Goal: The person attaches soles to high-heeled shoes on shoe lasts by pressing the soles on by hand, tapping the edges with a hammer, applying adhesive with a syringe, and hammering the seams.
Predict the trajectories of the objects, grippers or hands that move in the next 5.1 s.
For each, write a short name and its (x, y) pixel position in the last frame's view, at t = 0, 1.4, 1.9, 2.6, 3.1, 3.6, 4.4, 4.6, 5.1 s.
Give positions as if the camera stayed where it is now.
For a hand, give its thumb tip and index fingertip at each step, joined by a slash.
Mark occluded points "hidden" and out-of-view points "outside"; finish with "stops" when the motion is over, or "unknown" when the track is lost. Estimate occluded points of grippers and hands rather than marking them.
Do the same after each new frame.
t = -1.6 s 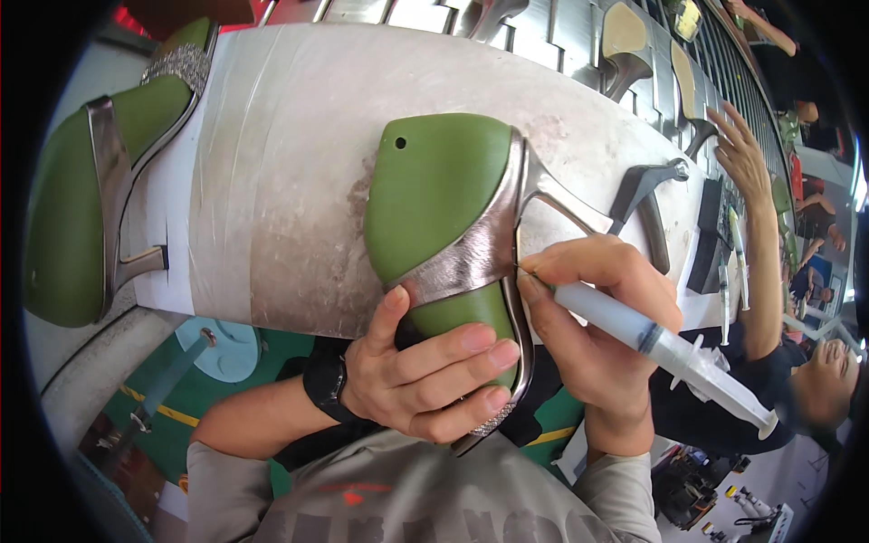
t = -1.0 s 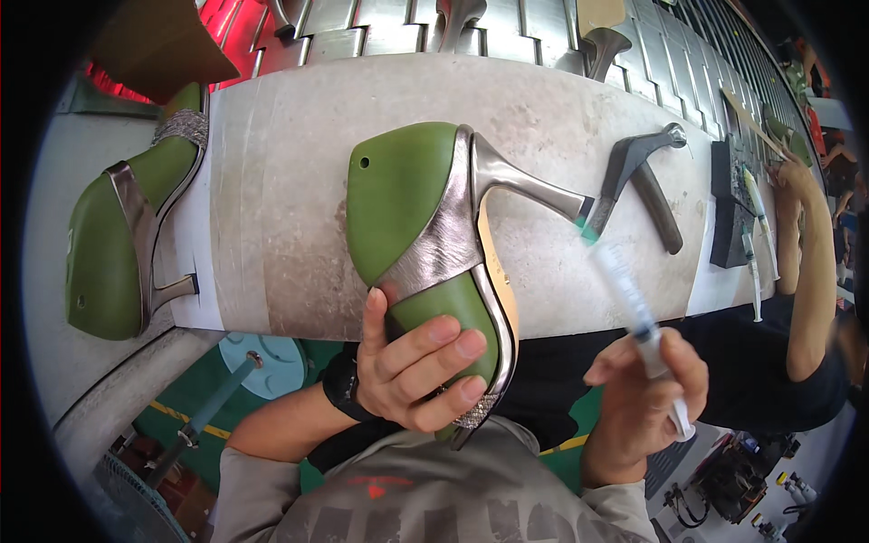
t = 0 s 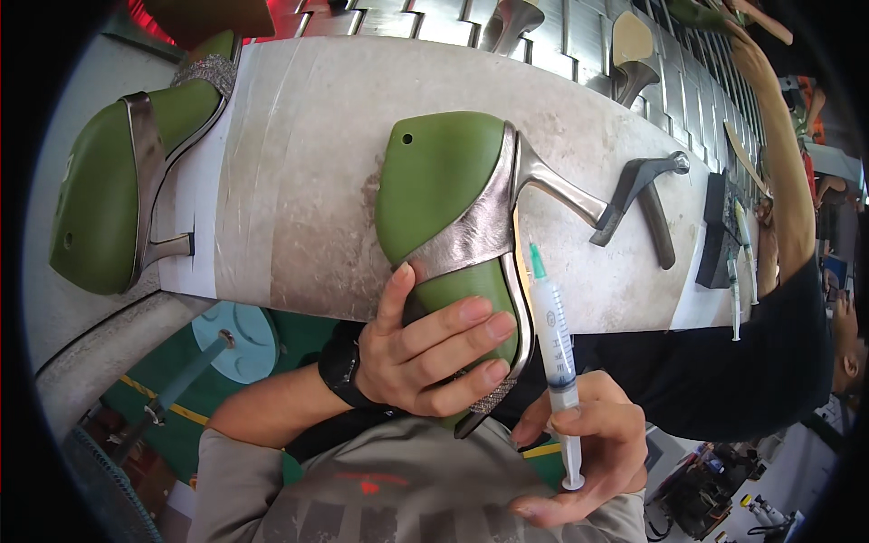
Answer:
green-tipped adhesive syringe: (554, 346) (552, 342) (553, 348) (743, 290) (742, 265) stops
metallic high-heeled shoe on green last: hidden hidden (461, 248) (669, 320) (568, 283) (482, 246) (481, 364) (428, 486) (518, 422)
right hand: (498, 512)/(563, 411) (546, 501)/(551, 390) (551, 510)/(557, 399) (765, 320)/(746, 276) (688, 350)/(684, 300) (499, 361)/(532, 239) (482, 374)/(560, 237) (495, 393)/(530, 247) (433, 281)/(462, 206)

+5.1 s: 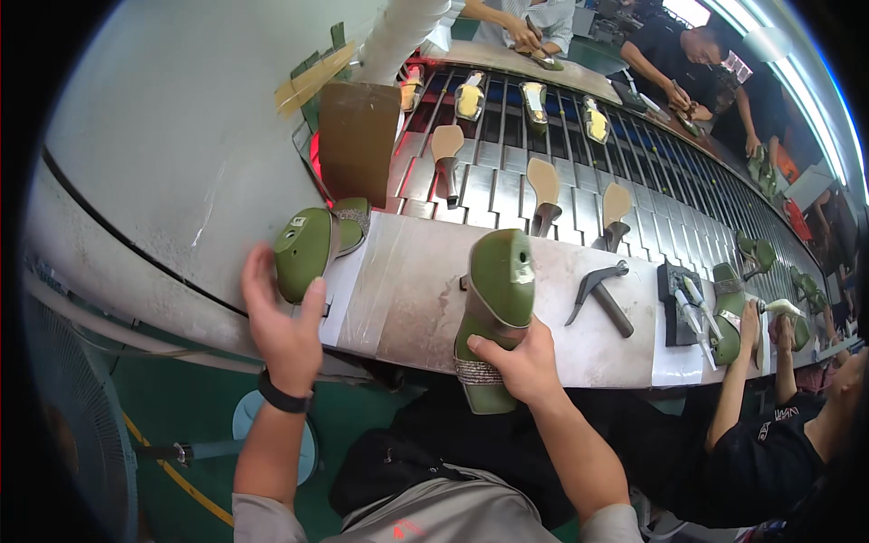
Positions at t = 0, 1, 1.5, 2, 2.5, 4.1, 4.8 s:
metallic high-heeled shoe on green last: (496, 312) (329, 195) (318, 255) stops
metallic high-heeled shoe on green last: (319, 244) (430, 276) (453, 292) (464, 294) (464, 294) (491, 351) (491, 328)
left hand: (309, 279)/(258, 246) (362, 322)/(397, 281) (403, 326)/(405, 310) (347, 270)/(288, 232) (341, 276)/(298, 240) (523, 310)/(511, 294) (523, 317)/(514, 284)
right hand: (471, 338)/(485, 307) (378, 341)/(382, 307) (574, 309)/(591, 287) (584, 311)/(600, 285) stops

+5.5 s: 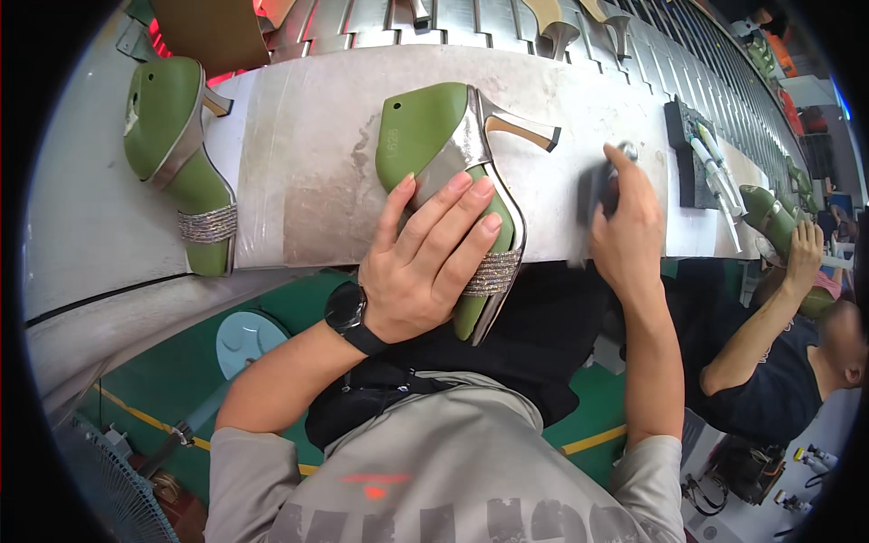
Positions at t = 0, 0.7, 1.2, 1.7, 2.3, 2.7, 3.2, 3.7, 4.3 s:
metallic high-heeled shoe on green last: (448, 183) (453, 190) (455, 203) (452, 200) (451, 185) (451, 188) (451, 185) (357, 148) (650, 99)
shoemaker's hammer: (597, 197) (606, 289) (612, 261) (612, 238) (608, 278) (609, 291) (533, 408) (642, 178) (624, 181)
left hand: (476, 249)/(492, 209) (483, 258)/(497, 228) (483, 278)/(499, 248) (485, 272)/(498, 239) (479, 244)/(493, 220) (479, 243)/(494, 213) (479, 244)/(495, 209) (273, 191)/(290, 146) (406, 116)/(404, 112)
right hand: (603, 196)/(606, 154) (584, 314)/(574, 259) (584, 279)/(573, 244) (606, 253)/(575, 226) (594, 282)/(572, 251) (574, 287)/(566, 253) (498, 389)/(503, 354) (583, 209)/(595, 172) (679, 125)/(642, 95)

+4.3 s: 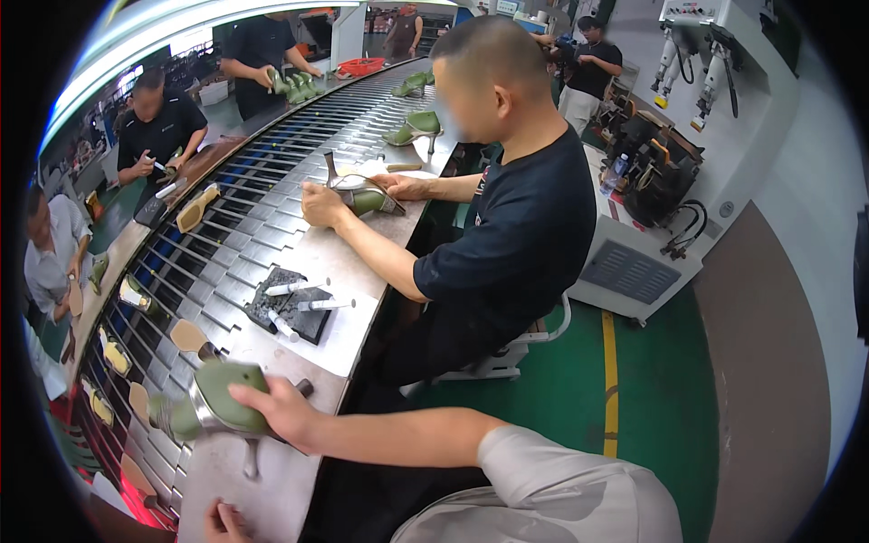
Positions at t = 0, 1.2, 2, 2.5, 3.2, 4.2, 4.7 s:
metallic high-heeled shoe on green last: (215, 405) (219, 285) stops
tan sole with metallic heel: (191, 339) (197, 328) (227, 365) (218, 348) (221, 385) (220, 409) (216, 414)
glue-coated shoe upper on green last: (140, 297) (140, 297) (140, 297) (115, 296) (154, 451) (208, 506) (206, 507)
left hand: (222, 503)/(223, 497) (274, 515)/(263, 509) (172, 359)/(158, 360) (132, 297)/(118, 312) (193, 501)/(152, 488) outside/(205, 535) (226, 517)/(192, 496)
right hand: (232, 382)/(223, 382) (205, 341)/(206, 341) (253, 365)/(246, 364) (237, 404)/(234, 386) (217, 435)/(221, 423) (215, 448)/(237, 451) (219, 458)/(236, 459)

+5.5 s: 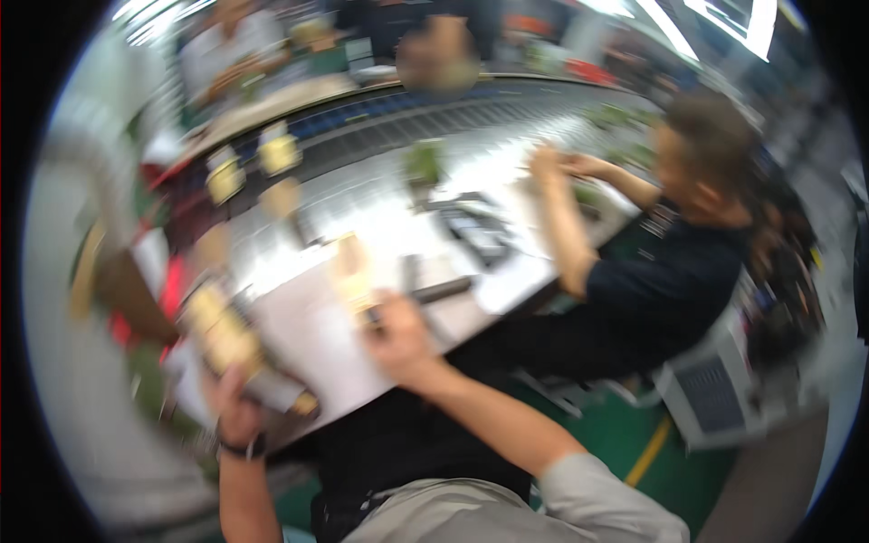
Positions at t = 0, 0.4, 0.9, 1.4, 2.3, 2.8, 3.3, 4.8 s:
tan sole with metallic heel: (356, 278) (423, 364) (404, 395) (330, 402) (341, 396) (356, 348) (357, 340) (331, 393)
glue-coated shoe upper on green last: (238, 346) (255, 337) (290, 354) (261, 388) (278, 390) (315, 365) (320, 354) (303, 357)
left hand: (228, 359)/(223, 314) (237, 317)/(252, 282) (292, 332)/(274, 268) (307, 411)/(307, 323) (315, 389)/(319, 320) (276, 306)/(320, 267) (309, 347)/(309, 262) (310, 400)/(303, 379)
right hand: (369, 326)/(373, 299) (478, 385)/(457, 372) (391, 422)/(378, 417) (347, 411)/(335, 415) (359, 409)/(342, 405) (372, 326)/(356, 331) (375, 316)/(357, 323) (353, 378)/(353, 367)

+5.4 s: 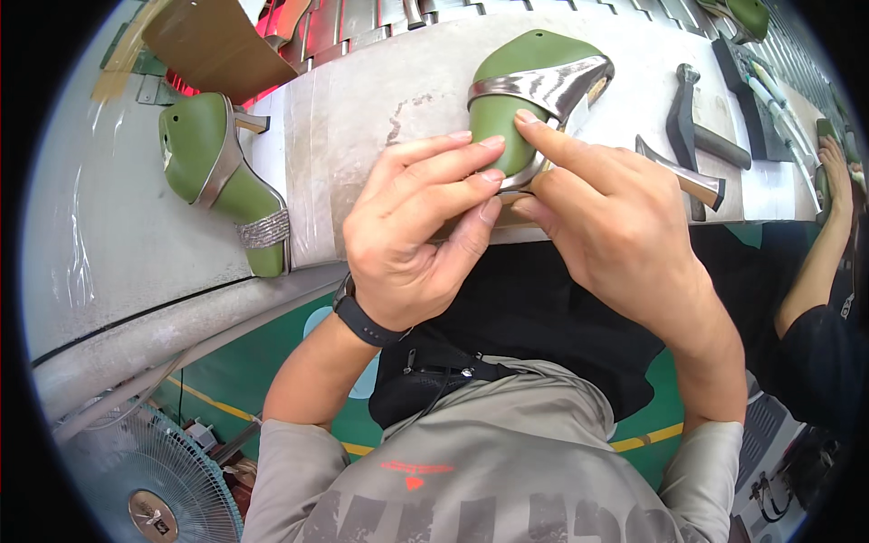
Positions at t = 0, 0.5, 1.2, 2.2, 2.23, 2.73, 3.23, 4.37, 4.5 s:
tan sole with metallic heel: (516, 209) (550, 190) (561, 207) (553, 167) (558, 169) (581, 169) (583, 171) (511, 197) (514, 197)
glue-coated shoe upper on green last: (530, 115) (542, 106) (519, 163) (502, 140) (505, 144) (526, 149) (527, 153) (487, 159) (489, 160)
left hand: (482, 199)/(496, 175) (519, 172)/(499, 150) (568, 91)/(582, 67) (566, 17)/(568, 32) (566, 16)/(568, 31) (577, 16)/(573, 31) (576, 19)/(579, 27) (481, 201)/(458, 170) (481, 196)/(464, 173)
right hand: (540, 204)/(560, 190) (576, 186)/(595, 174) (594, 198)/(616, 122) (579, 88)/(571, 41) (577, 81)/(574, 40) (563, 84)/(584, 63) (544, 106)/(548, 85) (520, 181)/(531, 161) (523, 182)/(538, 167)

